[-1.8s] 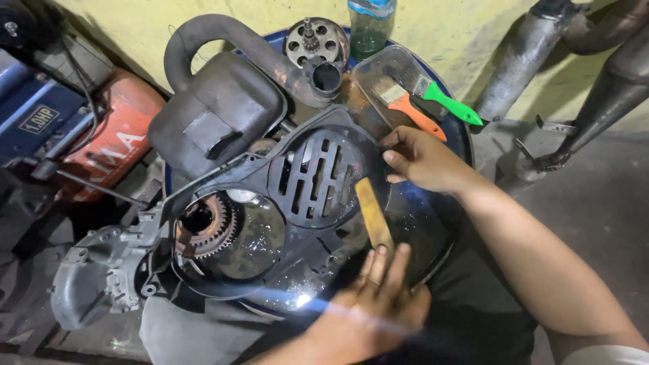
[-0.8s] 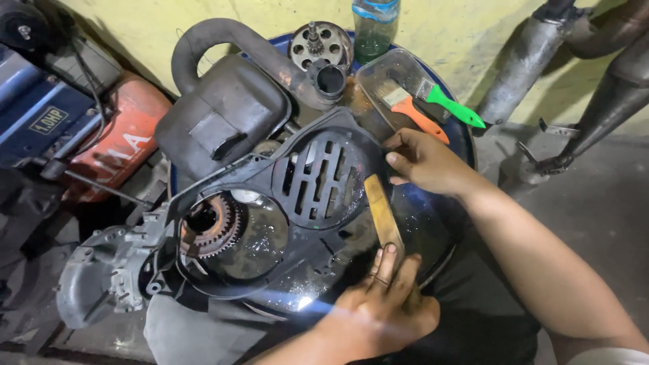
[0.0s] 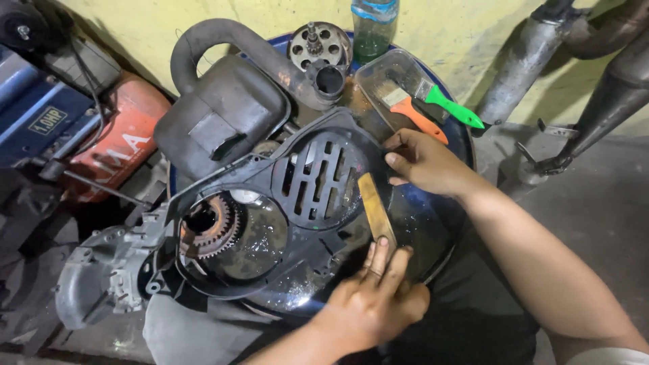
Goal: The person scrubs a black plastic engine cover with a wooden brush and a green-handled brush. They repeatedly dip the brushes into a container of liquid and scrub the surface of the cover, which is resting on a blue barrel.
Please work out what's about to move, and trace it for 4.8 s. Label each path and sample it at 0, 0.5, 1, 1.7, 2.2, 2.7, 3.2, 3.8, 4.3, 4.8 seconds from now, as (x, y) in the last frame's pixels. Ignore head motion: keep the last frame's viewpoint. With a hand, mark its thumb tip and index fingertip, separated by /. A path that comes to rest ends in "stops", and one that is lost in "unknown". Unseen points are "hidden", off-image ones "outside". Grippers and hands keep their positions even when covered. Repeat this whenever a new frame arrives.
wooden wire brush: (381, 226) (380, 225) (383, 228) (333, 228) (342, 230) (313, 221) (334, 226) (302, 210) (304, 214) (318, 226)
left hand: (406, 284)/(412, 277) (407, 280)/(408, 276) (414, 300)/(414, 289) (348, 256)/(328, 231) (347, 248)/(340, 229) (327, 243)/(314, 224) (333, 254)/(337, 239) (314, 227)/(283, 205) (319, 231)/(287, 210) (331, 244)/(312, 225)
right hand: (391, 161)/(387, 154) (392, 162)/(387, 155) (391, 162)/(386, 155) (391, 162)/(386, 153) (391, 161)/(386, 154) (390, 162)/(386, 156) (391, 162)/(387, 154) (390, 163)/(388, 152) (429, 128)/(440, 104) (439, 120)/(445, 114)

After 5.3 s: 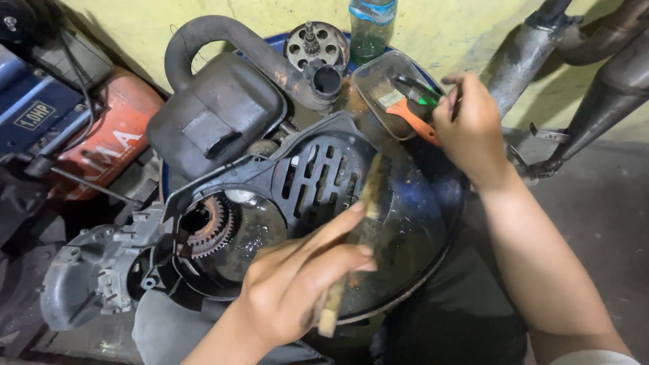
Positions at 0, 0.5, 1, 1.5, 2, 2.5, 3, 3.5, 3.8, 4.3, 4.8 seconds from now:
wooden wire brush: (355, 238) (414, 106) (429, 100) (430, 103) (402, 119) (386, 128) (385, 131) (375, 130) stops
thin black brush: (438, 97) (474, 69) (479, 70) (477, 74) (473, 73) (471, 77) (469, 78) (471, 76) (378, 100) (317, 210) (331, 197)
left hand: (357, 269)/(358, 249) (418, 108)/(433, 101) (403, 84)/(405, 74) (399, 93)/(409, 75) (404, 105)/(403, 114) (428, 157)/(416, 155) (429, 151)/(424, 157) (423, 144)/(423, 145) (394, 117)/(398, 96) (307, 228)/(309, 225) (330, 210)/(333, 200)
right hand: (446, 101)/(447, 80) (491, 81)/(512, 55) (496, 81)/(517, 57) (493, 84)/(517, 58) (489, 83)/(513, 55) (487, 85)/(512, 60) (485, 85)/(508, 59) (495, 90)/(517, 69) (423, 140)/(432, 121) (399, 142)/(395, 132) (390, 156)/(388, 161)

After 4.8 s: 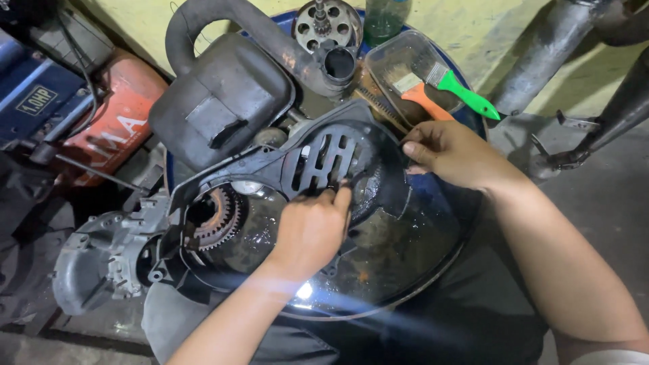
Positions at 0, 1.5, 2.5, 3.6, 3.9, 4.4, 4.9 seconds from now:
thin black brush: (343, 189) (345, 198) (347, 189) (346, 196) (342, 210) (348, 197) (350, 184)
left hand: (342, 203)/(344, 191) (338, 214)/(343, 213) (341, 201)/(343, 205) (340, 208)/(336, 215) (328, 221)/(321, 227) (336, 214)/(336, 215) (341, 197)/(351, 192)

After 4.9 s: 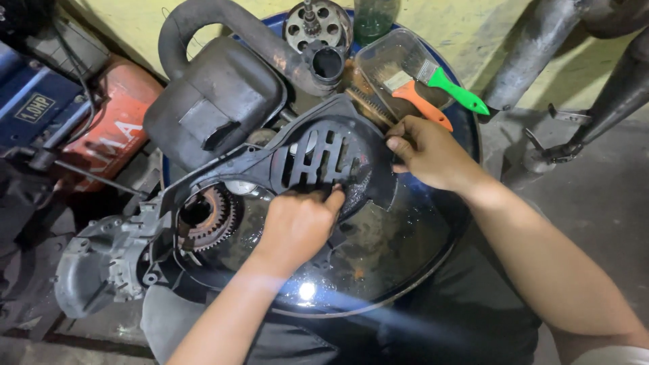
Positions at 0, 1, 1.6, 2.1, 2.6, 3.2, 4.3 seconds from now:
thin black brush: (339, 186) (332, 202) (322, 207) (336, 200) (331, 206) (335, 206) (341, 185)
green-handled paintbrush: (453, 90) (453, 90) (453, 90) (453, 90) (448, 90) (459, 67) (437, 104)
left hand: (330, 198)/(340, 193) (325, 215)/(320, 223) (308, 218)/(303, 227) (322, 216)/(327, 216) (321, 224)/(318, 218) (323, 222)/(324, 217) (332, 198)/(331, 186)
right hand: (392, 140)/(393, 140) (394, 140)/(393, 141) (394, 139)/(394, 141) (389, 144)/(393, 142) (442, 97)/(455, 88) (478, 67)/(482, 53) (440, 126)/(458, 112)

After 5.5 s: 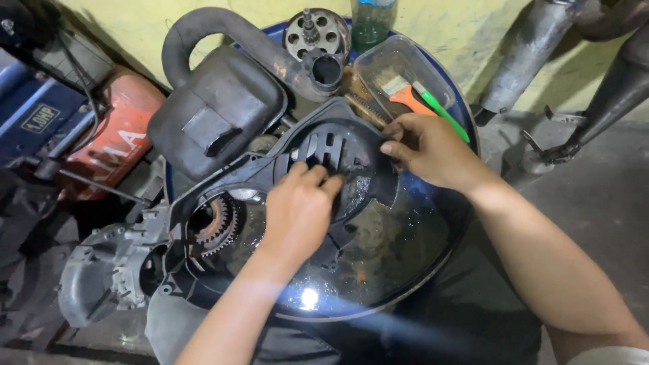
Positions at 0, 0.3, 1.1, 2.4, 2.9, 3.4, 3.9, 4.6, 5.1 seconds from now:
thin black brush: (347, 176) (346, 180) (347, 187) (341, 192) (339, 204) (334, 215) (341, 211) (343, 203) (343, 205)
left hand: (335, 179)/(342, 181) (333, 191)/(338, 186) (335, 204)/(348, 196) (333, 210)/(344, 203) (332, 217)/(336, 215) (318, 236)/(325, 235) (332, 219)/(334, 229) (332, 219)/(337, 222) (330, 221)/(344, 217)

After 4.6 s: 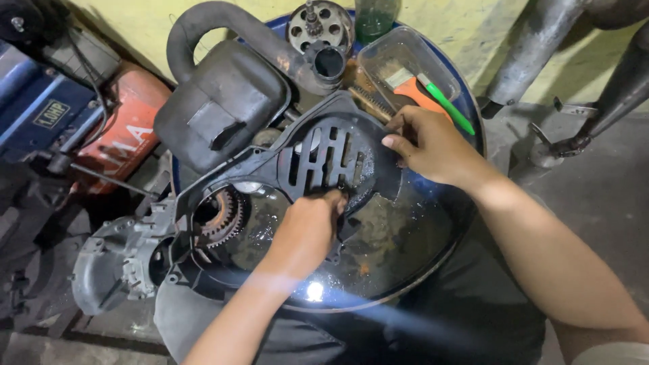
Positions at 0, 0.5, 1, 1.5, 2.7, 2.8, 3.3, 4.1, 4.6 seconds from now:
thin black brush: (346, 198) (347, 200) (345, 209) (344, 208) (355, 191) (359, 196) (343, 168) (351, 183) (340, 174)
left hand: (336, 214)/(340, 217) (333, 215)/(347, 211) (330, 221)/(339, 223) (329, 228)/(335, 226) (342, 223)/(348, 196) (344, 231)/(353, 200) (325, 199)/(340, 165) (346, 203)/(348, 193) (336, 194)/(335, 183)

